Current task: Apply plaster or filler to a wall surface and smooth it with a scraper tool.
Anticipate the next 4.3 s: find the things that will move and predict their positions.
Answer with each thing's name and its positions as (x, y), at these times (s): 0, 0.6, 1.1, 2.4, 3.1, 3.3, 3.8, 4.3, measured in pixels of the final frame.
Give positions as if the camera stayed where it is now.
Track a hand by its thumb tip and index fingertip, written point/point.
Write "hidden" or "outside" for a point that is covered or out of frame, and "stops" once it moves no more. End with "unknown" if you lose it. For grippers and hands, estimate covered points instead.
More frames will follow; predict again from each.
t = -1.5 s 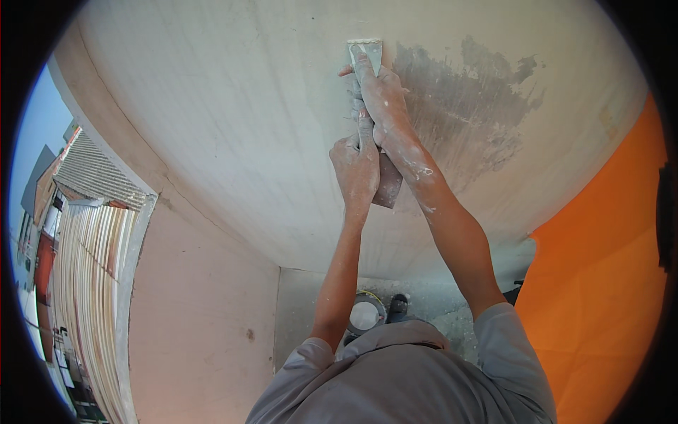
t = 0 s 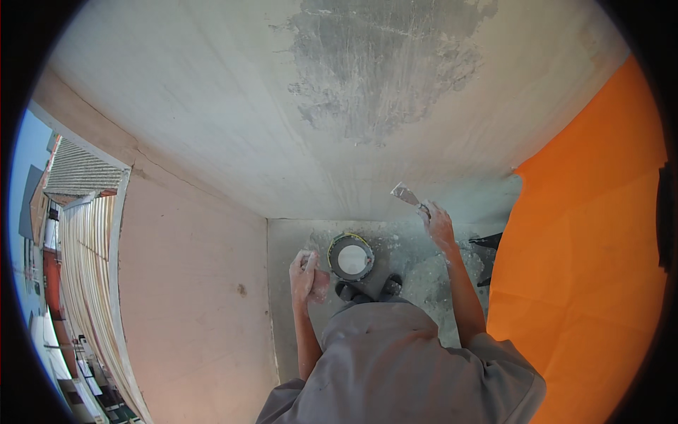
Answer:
metal putty knife: (413, 200) (383, 233) (376, 251) (403, 205) (403, 215) (409, 217) (415, 218) (429, 220)
sandpaper sheet: (318, 285) (351, 246) (364, 234) (357, 210) (362, 217) (360, 218) (366, 226) (363, 226)
left hand: (316, 254)/(317, 259) (323, 227)/(339, 230) (330, 212)/(360, 206) (330, 201)/(341, 157) (328, 207)/(343, 165) (323, 205)/(337, 166) (327, 210)/(347, 170) (325, 211)/(344, 173)
right hand: (420, 215)/(424, 206) (389, 247)/(383, 248) (373, 252)/(377, 245) (373, 223)/(379, 226) (368, 243)/(379, 234) (372, 241)/(384, 235) (387, 231)/(395, 237) (399, 233)/(402, 229)

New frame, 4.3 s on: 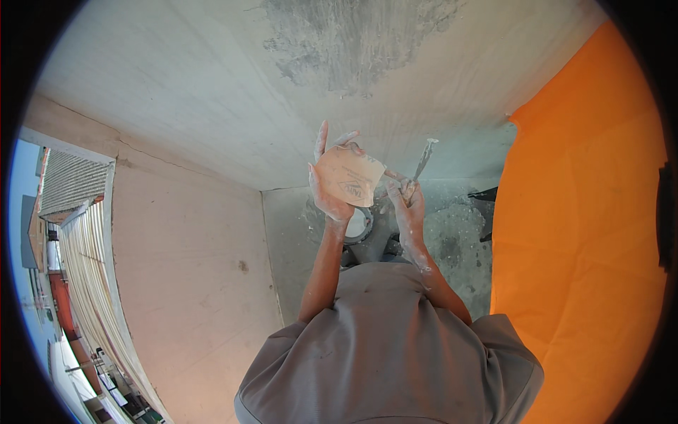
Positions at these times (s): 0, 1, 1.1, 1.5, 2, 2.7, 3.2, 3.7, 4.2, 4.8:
metal putty knife: (421, 166) (422, 168) (420, 167) (422, 167) (406, 173) (380, 224) (375, 222) (374, 204) (327, 183) (362, 145)
sandpaper sheet: (351, 177) (329, 178) (330, 178) (325, 178) (331, 186) hidden hidden (313, 345) (288, 238) (306, 176)
left hand: (307, 164)/(324, 125) (293, 166)/(307, 148) (295, 165)/(308, 148) (295, 164)/(305, 150) (302, 171)/(310, 162) (302, 351)/(298, 352) (314, 361)/(312, 366) (311, 331)/(309, 335) (270, 219)/(279, 214) (277, 153)/(285, 116)
right hand: (391, 183)/(394, 180) (405, 184)/(404, 185) (406, 183)/(408, 182) (411, 185)/(422, 184) (417, 177)/(411, 187) (378, 226)/(382, 229) (380, 224)/(382, 224) (385, 207)/(382, 208) (347, 194)/(338, 193) (368, 162)/(360, 164)

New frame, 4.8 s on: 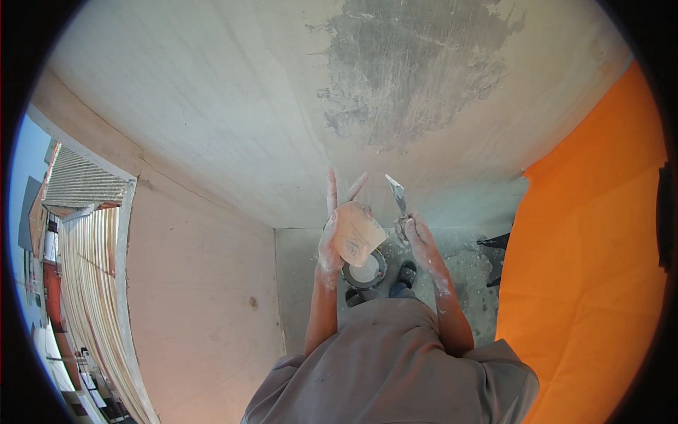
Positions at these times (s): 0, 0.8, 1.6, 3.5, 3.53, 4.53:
metal putty knife: (400, 202) (385, 204) (425, 188) (410, 180) (410, 178) (390, 171)
sandpaper sheet: (358, 234) (358, 232) (351, 232) (301, 161) (298, 161) (256, 141)
left hand: (336, 211)/(336, 170) (342, 215)/(336, 174) (321, 207)/(337, 179) (313, 147)/(311, 145) (312, 149)/(309, 146) (272, 126)/(270, 125)
right hand: (405, 219)/(397, 220) (396, 216)/(394, 215) (433, 211)/(430, 213) (408, 187)/(414, 182) (408, 182)/(415, 177) (389, 177)/(394, 174)

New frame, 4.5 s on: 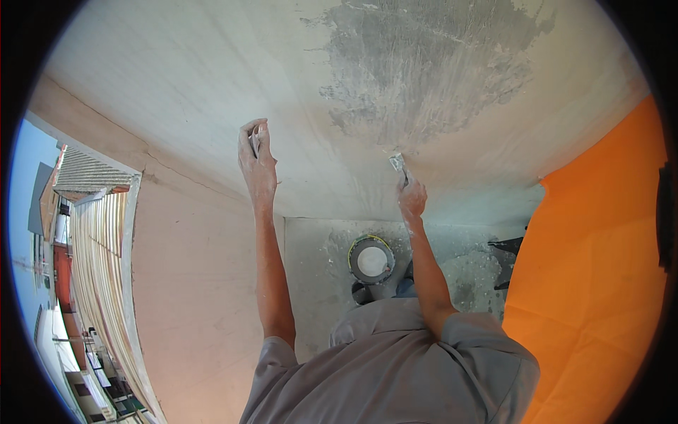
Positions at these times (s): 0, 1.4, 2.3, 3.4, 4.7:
sandpaper sheet: (254, 142) (273, 98) stops
left hand: (271, 126)/(270, 124) (288, 88)/(256, 85) (291, 88)/(261, 85) (287, 88)/(256, 86) (293, 88)/(261, 83)
right hand: (399, 176)/(406, 173) (391, 173)/(388, 186) (391, 172)/(392, 189) (387, 168)/(391, 183) (387, 177)/(395, 190)

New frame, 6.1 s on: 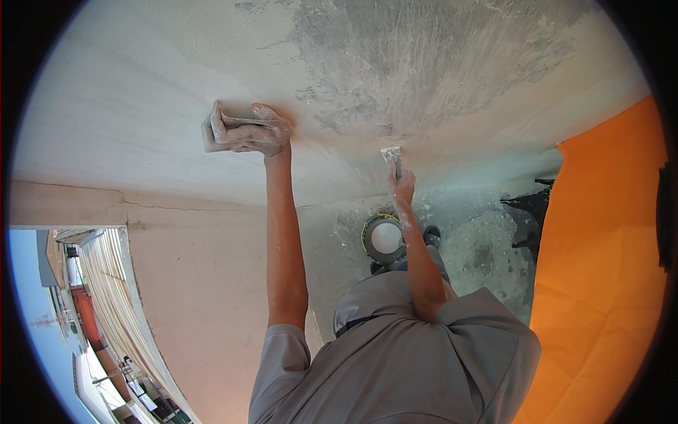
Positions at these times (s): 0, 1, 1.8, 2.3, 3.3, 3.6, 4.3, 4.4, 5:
metal putty knife: (395, 162) (391, 161) (400, 160) (395, 161) (400, 158) (387, 147) (424, 197) (428, 207) (427, 239)
sandpaper sheet: (240, 119) (245, 118) (246, 118) (249, 118) (251, 118) (247, 121) (260, 146) (291, 183) (368, 249)
left hand: (255, 99)/(215, 105) (257, 98)/(217, 103) (256, 101)/(218, 106) (259, 99)/(223, 104) (259, 99)/(226, 103) (256, 102)/(223, 106) (265, 128)/(243, 119) (300, 163)/(283, 146) (332, 244)/(344, 204)
right hand: (389, 162)/(395, 172) (387, 159)/(385, 178) (392, 161)/(402, 173) (391, 159)/(390, 179) (392, 157)/(395, 174) (379, 144)/(383, 164) (426, 199)/(419, 205) (429, 213)/(423, 211) (432, 260)/(432, 244)

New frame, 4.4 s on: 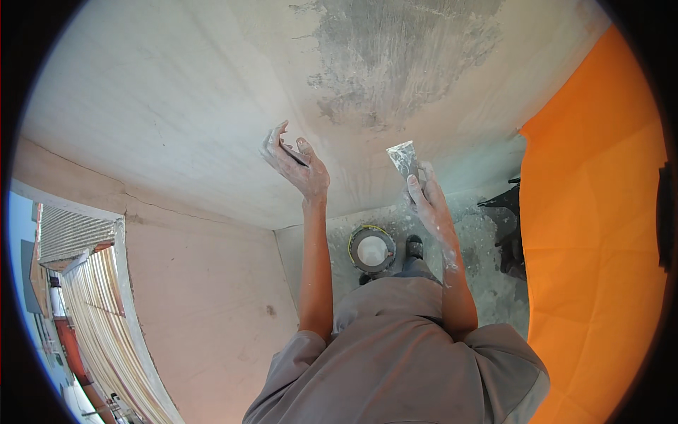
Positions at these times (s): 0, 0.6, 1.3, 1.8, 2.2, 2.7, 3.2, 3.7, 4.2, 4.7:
metal putty knife: (409, 172) (412, 207) (428, 223) (438, 213) (444, 196) (389, 163) (379, 156) (376, 162) (372, 163) (371, 162)
sandpaper sheet: (295, 155) (362, 213) (400, 211) (410, 204) (383, 206) (354, 219) (352, 188) (352, 198) (343, 211) (344, 228)
left hand: (303, 135)/(287, 125) (331, 206)/(337, 176) (390, 222)/(372, 191) (390, 219)/(378, 191) (366, 190)/(357, 180) (346, 198)/(338, 187) (363, 181)/(360, 173) (360, 188)/(350, 179) (346, 196)/(334, 188) (348, 213)/(343, 203)
right hand: (410, 175)/(405, 178) (420, 225)/(417, 212) (439, 241)/(433, 218) (449, 232)/(443, 210) (451, 200)/(444, 202) (387, 164)/(385, 169) (381, 161)/(384, 157) (372, 163)/(372, 165) (368, 161)/(361, 174) (369, 162)/(369, 169)

